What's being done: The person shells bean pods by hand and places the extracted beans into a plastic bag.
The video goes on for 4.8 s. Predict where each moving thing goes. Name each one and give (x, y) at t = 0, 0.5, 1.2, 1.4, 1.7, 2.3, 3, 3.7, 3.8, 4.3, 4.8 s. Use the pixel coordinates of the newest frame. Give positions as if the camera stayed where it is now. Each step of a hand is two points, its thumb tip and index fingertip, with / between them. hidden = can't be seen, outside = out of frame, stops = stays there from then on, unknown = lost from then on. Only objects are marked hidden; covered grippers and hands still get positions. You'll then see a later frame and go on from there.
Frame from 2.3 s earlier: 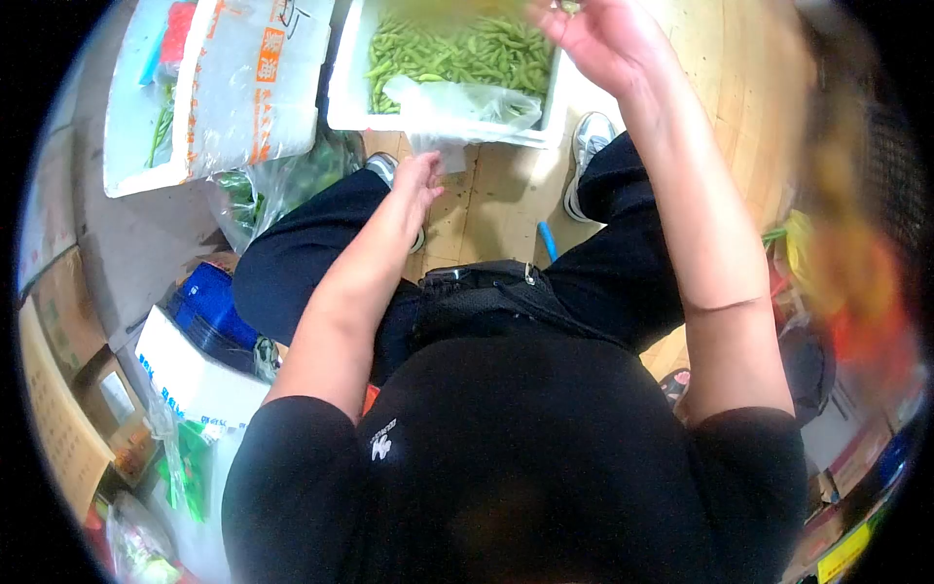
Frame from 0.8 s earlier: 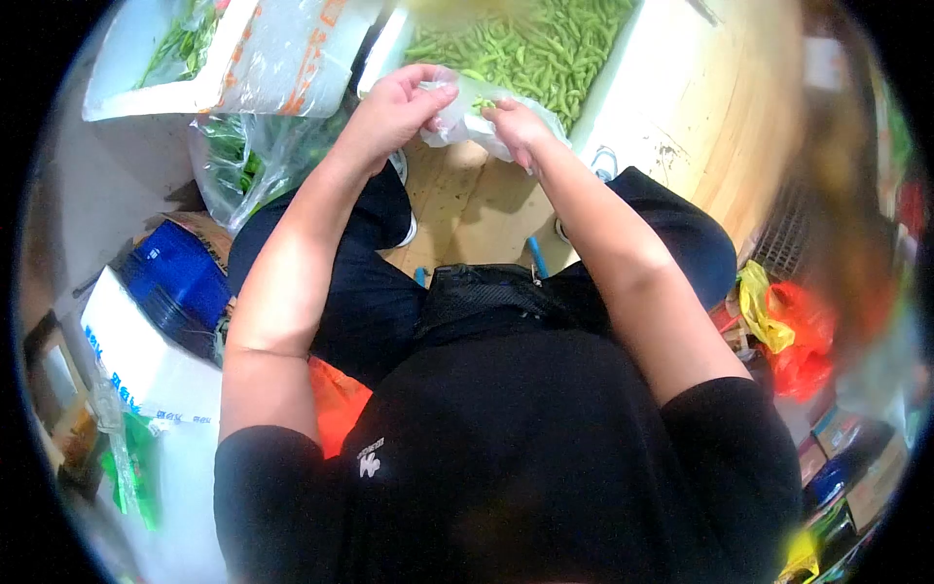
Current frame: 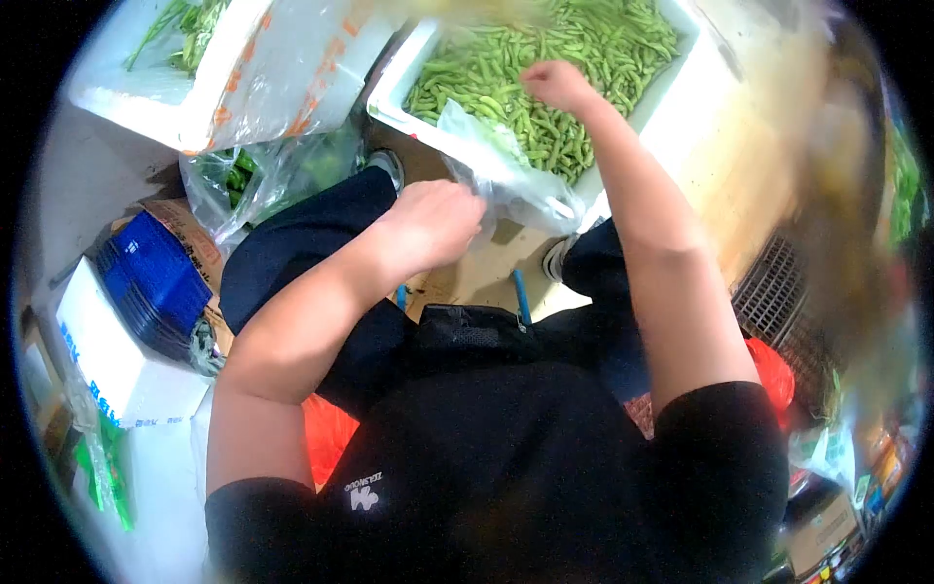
green bean pod: hidden hidden (562, 137) (561, 165) (589, 175) (612, 128) (670, 95) (607, 117) (605, 123) (595, 131) (600, 133)
left hand: (471, 229)/(461, 218) (473, 212)/(471, 194) (550, 158)/(540, 137) (559, 176)/(544, 165) (574, 191)/(573, 170) (605, 128)/(600, 136) (611, 118)/(618, 131) (627, 145)/(621, 122) (623, 142)/(615, 119) (608, 148)/(604, 140) (622, 155)/(614, 148)
right hand: (524, 88)/(520, 80) (458, 80)/(461, 73) (581, 136)/(567, 122) (636, 163)/(619, 134) (608, 207)/(608, 186) (624, 144)/(623, 132) (669, 106)/(655, 86) (638, 129)/(630, 102) (642, 133)/(632, 110) (632, 134)/(619, 122) (633, 134)/(616, 120)

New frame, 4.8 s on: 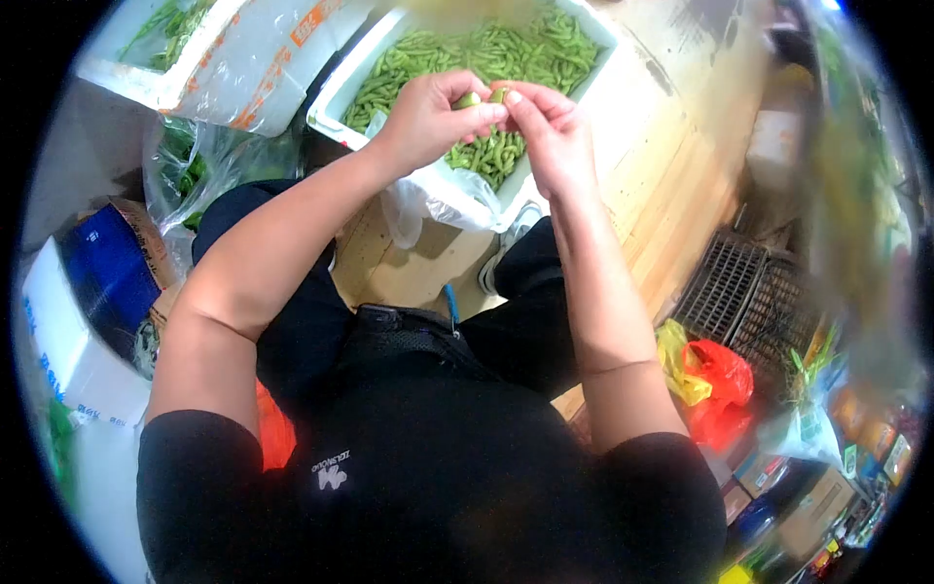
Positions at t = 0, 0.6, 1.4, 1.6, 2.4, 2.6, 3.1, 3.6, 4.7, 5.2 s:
green bean pod: (480, 99) (490, 95) (483, 93) (489, 92) (490, 88) (490, 89) (456, 79) (488, 89) (466, 41) (486, 63)
left hand: (500, 114)/(495, 112) (498, 105)/(496, 107) (482, 90)/(480, 91) (482, 84)/(486, 93) (482, 80)/(487, 90) (479, 81)/(484, 88) (483, 81)/(483, 80) (488, 94)/(486, 89) (467, 55)/(473, 8) (489, 78)/(494, 59)
right hand: (509, 95)/(494, 88) (507, 95)/(496, 88) (499, 93)/(491, 85) (506, 93)/(496, 81) (505, 102)/(506, 85) (507, 103)/(510, 92) (528, 87)/(518, 74) (508, 85)/(498, 74) (505, 66)/(500, 52) (504, 69)/(499, 63)

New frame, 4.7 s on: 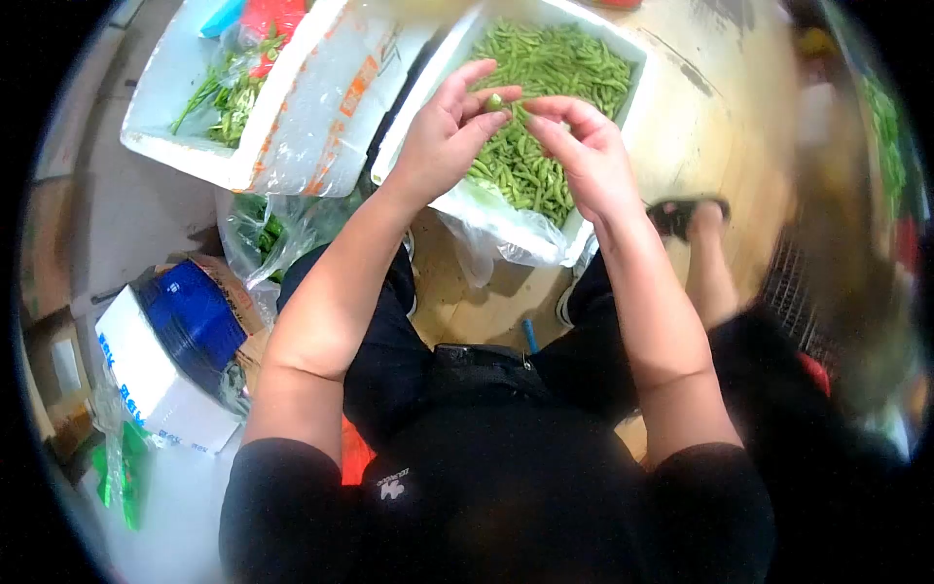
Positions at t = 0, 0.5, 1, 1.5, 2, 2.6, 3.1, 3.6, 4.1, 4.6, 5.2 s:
green bean pod: (495, 102) (517, 121) (493, 102) (521, 122) (514, 130) (515, 129) (518, 134) (521, 127) (520, 136) (529, 133) (519, 144)
left hand: (498, 116)/(493, 68) (522, 134)/(524, 114) (494, 110)/(504, 98) (517, 137)/(515, 114) (510, 143)/(510, 131) (512, 144)/(515, 132) (519, 148)/(521, 140) (521, 142)/(520, 128) (520, 149)/(516, 142) (527, 142)/(529, 136) (512, 131)/(518, 124)
right hand: (533, 122)/(526, 108) (534, 124)/(528, 118) (554, 117)/(557, 112) (531, 135)/(529, 124) (523, 138)/(523, 133) (521, 137)/(515, 124) (529, 136)/(517, 130) (538, 129)/(522, 121) (534, 133)/(520, 128) (547, 128)/(529, 122) (539, 141)/(528, 121)

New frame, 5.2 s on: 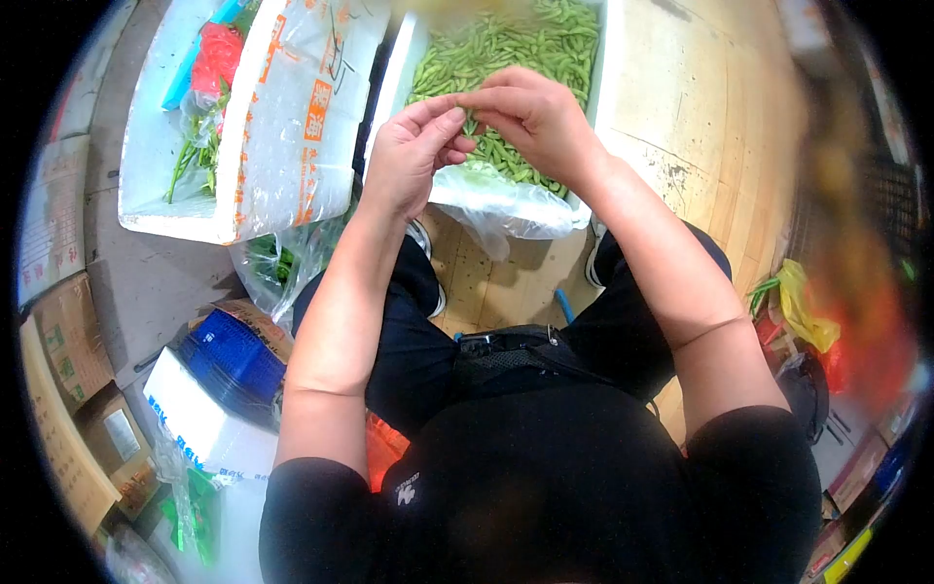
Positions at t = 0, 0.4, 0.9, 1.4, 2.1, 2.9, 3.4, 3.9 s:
clear plastic bag: (501, 203) (501, 203) (501, 203) (501, 203) (495, 202) (445, 189) (459, 175) (445, 181)
green bean pod: (468, 121) (461, 109) (229, 88) hidden hidden hidden hidden hidden
pale green shelled beans: hidden (519, 96) (530, 91) (562, 103) (520, 158) (485, 206) (465, 171) hidden
left hand: (457, 111)/(466, 102) (462, 111)/(461, 95) (224, 105)/(231, 85) (378, 128)/(351, 103) (478, 221)/(477, 220) (429, 164)/(431, 150) (405, 153)/(410, 133) (367, 131)/(376, 116)
right hand: (486, 112)/(467, 96) (523, 75)/(513, 73) (581, 53)/(511, 55) (598, 74)/(541, 73) (637, 61)/(624, 60) (473, 188)/(461, 190) (460, 171)/(460, 169) (472, 230)/(467, 196)

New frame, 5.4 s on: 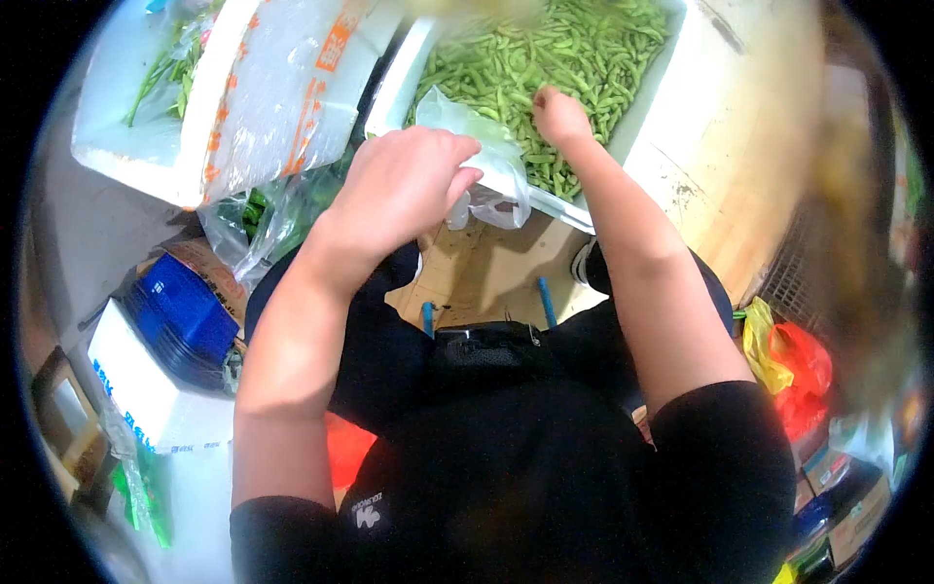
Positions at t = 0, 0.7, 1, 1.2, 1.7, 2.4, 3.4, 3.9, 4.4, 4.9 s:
green bean pod: (539, 99) (582, 112) (601, 119) (603, 111) (577, 141) (588, 129) (692, 83) (591, 104) (600, 108) (595, 118)
left hand: (472, 175)/(464, 153) (589, 143)/(587, 122) (588, 142)/(588, 113) (593, 131)/(592, 107) (569, 151)/(555, 139) (588, 126)/(580, 147) (614, 125)/(619, 133) (620, 126)/(614, 94) (623, 132)/(611, 102) (610, 136)/(603, 114)
right hand: (537, 108)/(543, 103) (615, 146)/(618, 123) (624, 128)/(614, 95) (627, 117)/(618, 97) (600, 157)/(599, 145) (600, 143)/(600, 138) (706, 82)/(679, 60) (644, 98)/(630, 85) (633, 112)/(621, 95) (629, 128)/(621, 110)

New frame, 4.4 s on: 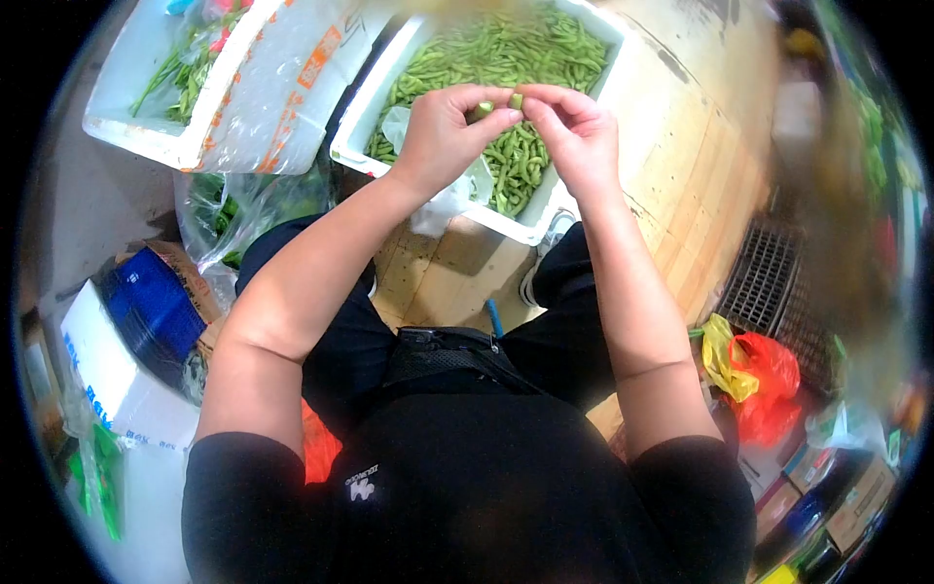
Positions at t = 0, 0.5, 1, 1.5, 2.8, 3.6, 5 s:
left hand: (520, 118)/(514, 99) (512, 124)/(507, 109) (517, 126)/(511, 111) (521, 125)/(522, 117) (510, 111)/(512, 93) (195, 20)/(201, 2) (490, 94)/(502, 98)
right hand: (530, 104)/(521, 93) (526, 115)/(520, 103) (525, 118)/(522, 115) (528, 110)/(526, 110) (533, 116)/(531, 107) (526, 113)/(519, 98) (518, 129)/(519, 121)

